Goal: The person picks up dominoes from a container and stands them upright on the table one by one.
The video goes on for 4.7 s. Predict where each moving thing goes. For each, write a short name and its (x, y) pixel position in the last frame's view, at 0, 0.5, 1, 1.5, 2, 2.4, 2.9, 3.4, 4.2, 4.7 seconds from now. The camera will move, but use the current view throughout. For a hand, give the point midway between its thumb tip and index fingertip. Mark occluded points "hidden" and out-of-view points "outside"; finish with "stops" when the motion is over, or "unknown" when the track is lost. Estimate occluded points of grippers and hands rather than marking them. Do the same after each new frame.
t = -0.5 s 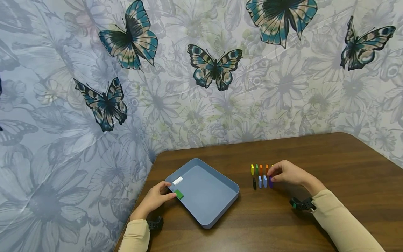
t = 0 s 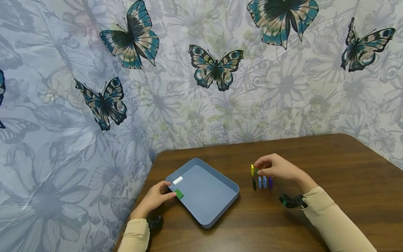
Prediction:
green domino: (179, 194) (179, 194) (179, 194) (179, 194) (181, 193) (181, 193) (181, 190) (187, 187) (190, 184) (199, 179)
right hand: (256, 171) (201, 171) (181, 183) (181, 191) (180, 196) (180, 196) (180, 192) (184, 190) (186, 187) (193, 181)

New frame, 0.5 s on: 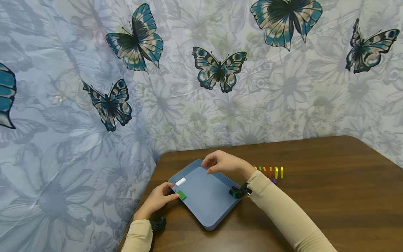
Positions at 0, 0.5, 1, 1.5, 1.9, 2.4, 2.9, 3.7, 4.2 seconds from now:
green domino: (182, 195) (182, 195) (182, 195) (184, 194) (184, 193) (184, 191) (190, 188) (192, 185) (202, 180)
right hand: (204, 172) (183, 184) (184, 192) (183, 197) (183, 196) (183, 192) (187, 191) (188, 188) (196, 182)

